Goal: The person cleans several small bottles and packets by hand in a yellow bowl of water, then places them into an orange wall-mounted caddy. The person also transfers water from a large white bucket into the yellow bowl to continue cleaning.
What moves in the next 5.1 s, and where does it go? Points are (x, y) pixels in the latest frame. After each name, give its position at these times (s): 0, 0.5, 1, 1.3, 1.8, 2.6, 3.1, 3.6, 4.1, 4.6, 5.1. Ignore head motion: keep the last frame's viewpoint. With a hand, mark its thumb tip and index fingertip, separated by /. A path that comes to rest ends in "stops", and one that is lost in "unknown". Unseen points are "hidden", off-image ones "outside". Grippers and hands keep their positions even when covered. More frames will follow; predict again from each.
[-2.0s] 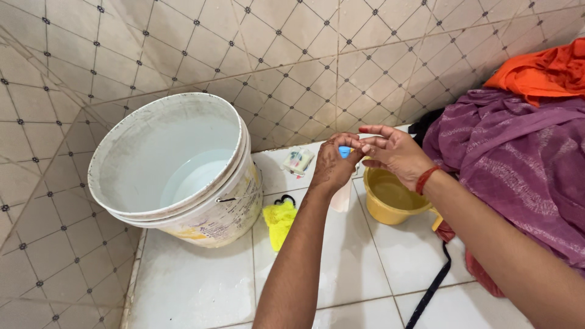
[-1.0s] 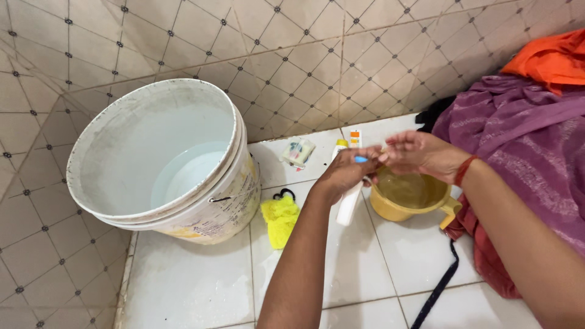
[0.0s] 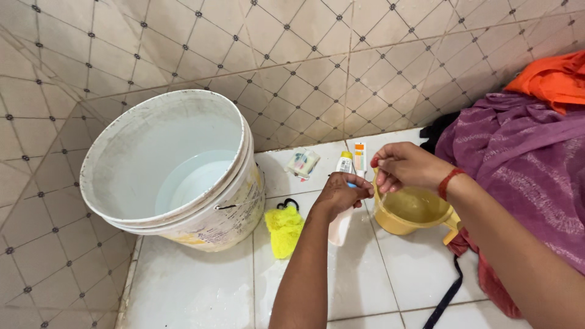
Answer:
small white bottle with blue cap: (342, 218) (342, 220) (342, 219) (339, 218) (333, 224) (348, 209) (347, 180) (350, 163) (368, 160) (333, 179) (333, 209)
left hand: (371, 193)/(368, 192) (370, 194)/(370, 193) (369, 194)/(370, 192) (365, 193)/(365, 192) (364, 200)/(348, 200) (371, 171)/(367, 178) (342, 139)/(332, 139) (359, 143)/(341, 133) (383, 146)/(368, 130) (347, 169)/(330, 160) (346, 196)/(333, 185)
right hand: (378, 162)/(373, 168) (388, 162)/(386, 175) (403, 171)/(402, 151) (402, 173)/(407, 146) (393, 195)/(392, 196) (362, 167)/(360, 172) (341, 186)/(346, 187) (348, 192)/(355, 179) (357, 187)/(360, 178) (389, 199)/(387, 203) (375, 164)/(375, 180)

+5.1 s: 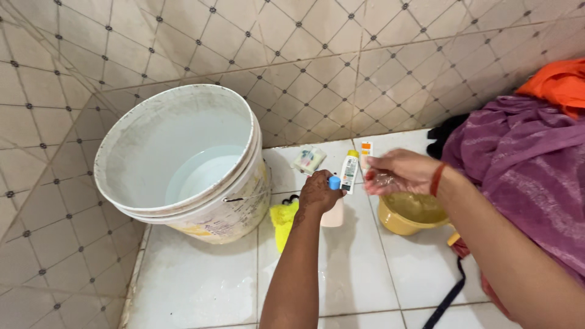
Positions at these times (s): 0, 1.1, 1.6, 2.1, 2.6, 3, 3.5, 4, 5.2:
small white bottle with blue cap: (334, 206) (340, 210) (353, 194) (360, 166) (364, 164) (366, 168) (349, 146) outside hidden
left hand: (347, 192)/(334, 182) (352, 201)/(342, 189) (364, 181)/(348, 171) (370, 163)/(355, 154) (369, 172)/(360, 154) (370, 174)/(357, 160) (357, 152)/(344, 120) outside unknown
right hand: (376, 161)/(376, 177) (365, 166)/(367, 180) (363, 190)/(359, 169) (355, 189)/(350, 179) (360, 187)/(357, 176) (357, 191)/(359, 186) (365, 164)/(353, 135) outside unknown

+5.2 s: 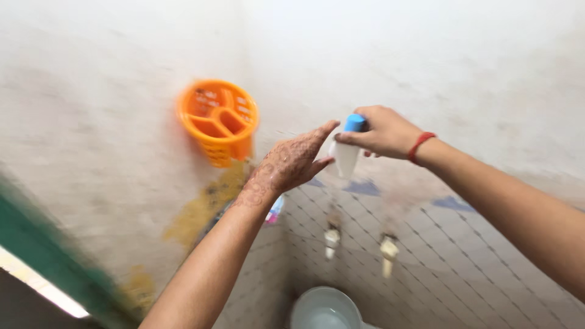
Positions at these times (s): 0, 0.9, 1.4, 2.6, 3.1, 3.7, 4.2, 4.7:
small white bottle with blue cap: (348, 149) (201, 82) (217, 126) (210, 119) stops
toiletry tube with teal cap: hidden (279, 188) (279, 188) (279, 188) (273, 189) (269, 179) (273, 183) (265, 120)
left hand: (331, 158)/(331, 119) (223, 167)/(215, 141) (230, 166)/(217, 142) (229, 156)/(211, 132) (227, 159)/(207, 130) (227, 161)/(206, 133) (225, 159)/(205, 132) (232, 155)/(213, 125)
right hand: (338, 136)/(354, 138) (199, 69)/(227, 63) (214, 125)/(222, 109) (289, 155)/(288, 152) (271, 191)/(276, 186) (269, 179)/(271, 169) (273, 184)/(273, 174) (277, 116)/(278, 103)

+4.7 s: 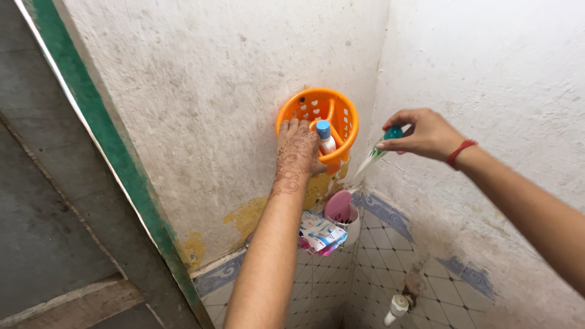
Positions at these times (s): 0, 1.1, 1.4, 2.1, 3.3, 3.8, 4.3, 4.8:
toiletry tube with teal cap: (377, 154) (318, 102) (313, 102) (306, 107) stops
left hand: (323, 168)/(315, 135) (333, 172)/(327, 128) (331, 167)/(319, 123) (316, 156)/(312, 122) (332, 172)/(309, 126) (333, 152)/(308, 105) (329, 148)/(304, 102) (329, 152)/(302, 107)
right hand: (382, 147)/(386, 132) (313, 95)/(329, 85) (311, 101)/(319, 87) (315, 85)/(319, 83) (325, 109)/(315, 108) (361, 126)/(356, 124) (335, 216)/(328, 212) (343, 219)/(330, 216)

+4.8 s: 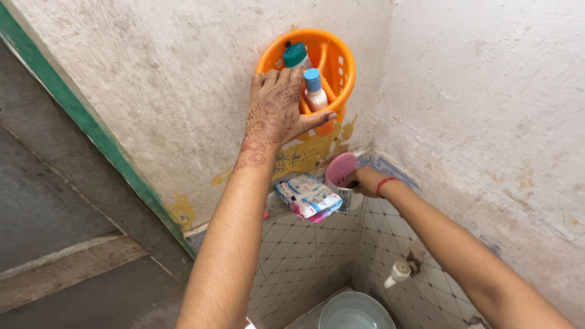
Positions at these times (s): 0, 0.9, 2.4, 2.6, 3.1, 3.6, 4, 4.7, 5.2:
strip of silver sachets: (343, 196) (341, 199) (344, 199) (343, 200) (348, 197) (355, 169) (400, 68) (378, 47) (382, 62)
left hand: (333, 120)/(300, 60) (332, 125)/(299, 64) (334, 122)/(302, 66) (335, 122)/(302, 62) (335, 119)/(302, 68) (331, 117)/(300, 59) (336, 118)/(305, 57) (346, 129)/(311, 50) (349, 126)/(310, 59)
right hand: (357, 190)/(343, 186) (356, 181)/(347, 179) (356, 172)/(349, 169) (342, 184)/(346, 180) (341, 189)/(349, 184) (357, 160)/(357, 154) (406, 42)/(402, 44) (351, 28)/(354, 31) (363, 53)/(377, 45)

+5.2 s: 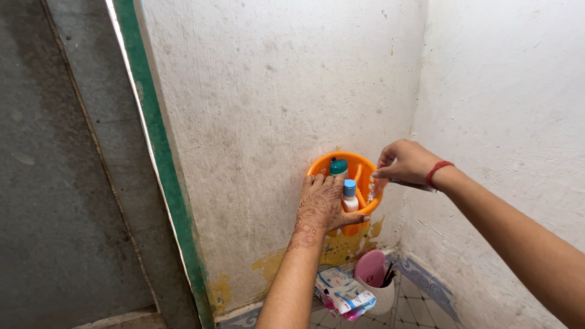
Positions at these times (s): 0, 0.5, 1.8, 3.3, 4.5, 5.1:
strip of silver sachets: (389, 183) (384, 201) (370, 214) (389, 206) hidden (364, 190)
left hand: (367, 225)/(339, 176) (364, 227)/(338, 176) (362, 230)/(336, 178) (360, 239)/(343, 183) (331, 225)/(335, 176) (319, 230)/(328, 195)
right hand: (376, 175)/(385, 172) (359, 193)/(360, 194) (377, 211)/(368, 217) (378, 190)/(364, 181) (358, 208)/(355, 206) (371, 210)/(365, 208)

